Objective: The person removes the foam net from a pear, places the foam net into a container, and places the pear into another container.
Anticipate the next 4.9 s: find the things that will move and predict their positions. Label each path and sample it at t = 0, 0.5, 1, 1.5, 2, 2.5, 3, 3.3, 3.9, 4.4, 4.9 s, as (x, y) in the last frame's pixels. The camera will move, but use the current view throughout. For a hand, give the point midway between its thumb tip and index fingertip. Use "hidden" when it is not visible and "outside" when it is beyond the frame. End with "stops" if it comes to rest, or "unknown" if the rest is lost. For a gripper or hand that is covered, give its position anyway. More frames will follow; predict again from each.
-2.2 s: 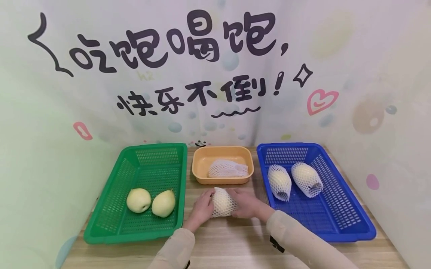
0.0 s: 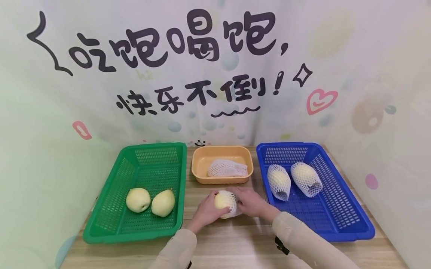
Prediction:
pale yellow pear: (224, 203) (220, 200) (207, 193) (188, 178) (172, 165) (164, 167) (165, 164) (164, 169) (162, 182) (165, 192) (165, 192)
white foam net: (230, 203) (235, 198) (238, 191) (239, 174) (236, 146) (232, 140) (230, 138) (229, 138) (230, 145) (223, 154) (221, 165)
left hand: (224, 200) (222, 197) (209, 189) (190, 175) (173, 161) (165, 164) (166, 162) (165, 166) (164, 179) (166, 190) (166, 191)
right hand: (231, 195) (238, 190) (242, 186) (245, 170) (244, 144) (240, 139) (238, 136) (237, 137) (236, 143) (229, 153) (222, 165)

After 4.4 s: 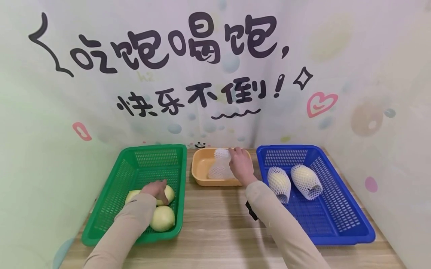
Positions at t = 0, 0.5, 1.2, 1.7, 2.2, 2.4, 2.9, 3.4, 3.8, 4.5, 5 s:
white foam net: (224, 155) (221, 167) (225, 168) (232, 172) stops
pale yellow pear: (279, 182) (279, 182) (279, 182) (279, 182) (279, 182) (279, 182) (279, 182) (280, 185) (281, 186) (287, 183) (281, 168)
white foam net: (280, 185) (280, 185) (280, 185) (280, 185) (280, 185) (280, 185) (280, 185) (281, 189) (282, 190) (289, 188) (287, 178)
left hand: (166, 191) (166, 192) (165, 194) (171, 184) (185, 166) (189, 168) (192, 172) stops
right hand: (230, 155) (223, 167) (225, 167) (249, 149) (277, 155) (279, 161) (274, 166) (271, 174) (273, 179) (278, 173) (271, 158)

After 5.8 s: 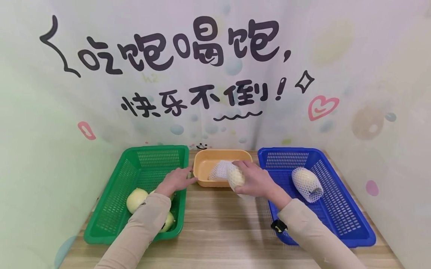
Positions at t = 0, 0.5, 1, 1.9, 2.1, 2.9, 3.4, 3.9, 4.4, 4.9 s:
pale yellow pear: (238, 179) (228, 192) (226, 195) (221, 205) (224, 205) (224, 205) (225, 205) (226, 204) stops
white foam net: (239, 181) (229, 194) (227, 197) (221, 205) (224, 205) (224, 206) (224, 206) (227, 205) stops
left hand: (195, 175) (195, 175) (195, 175) (195, 176) (195, 175) (195, 175) (196, 176) (213, 181) (218, 193) (222, 198)
right hand: (233, 176) (223, 190) (221, 194) (216, 207) (219, 207) (220, 208) (221, 205) (229, 203) (231, 203) (234, 203)

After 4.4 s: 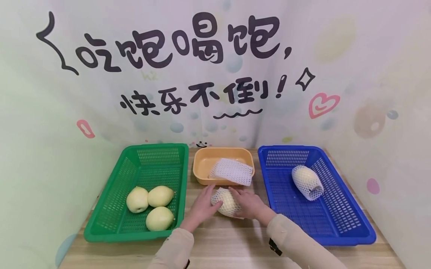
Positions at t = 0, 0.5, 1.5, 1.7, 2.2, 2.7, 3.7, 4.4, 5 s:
left hand: (218, 192) (222, 197) (220, 195) (217, 198) (223, 201) (224, 202) (225, 201) (225, 202) (221, 203)
right hand: (231, 201) (234, 201) (233, 201) (235, 202) (236, 201) (238, 199) (232, 201) (232, 200) (237, 191)

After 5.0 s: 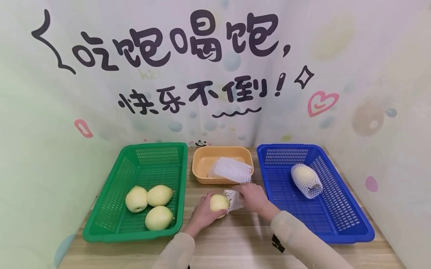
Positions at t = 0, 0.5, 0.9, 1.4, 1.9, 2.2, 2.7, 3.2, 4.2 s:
pale yellow pear: (220, 205) (217, 199) (202, 186) (194, 186) (176, 171) (167, 167) (161, 165) (162, 165) (166, 174)
white foam net: (233, 200) (233, 182) (231, 175) (233, 165) (235, 151) (233, 144) (230, 137) (229, 133) (227, 145)
left hand: (220, 202) (217, 195) (203, 183) (195, 181) (178, 167) (169, 164) (163, 162) (164, 162) (169, 171)
right hand: (236, 190) (238, 170) (238, 162) (244, 159) (244, 147) (243, 141) (240, 135) (238, 131) (232, 143)

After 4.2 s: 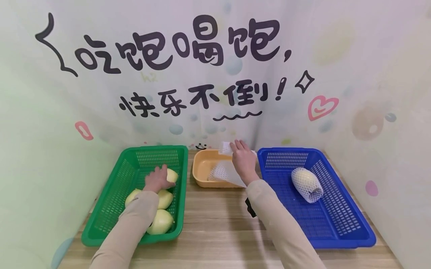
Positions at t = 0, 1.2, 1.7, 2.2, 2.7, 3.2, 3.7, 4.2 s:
white foam net: (228, 148) (235, 167) (235, 166) (236, 164) (237, 159) stops
left hand: (170, 174) (170, 178) (170, 182) (170, 178) (177, 166) (188, 167) (195, 175) (196, 179)
right hand: (233, 146) (224, 170) unknown

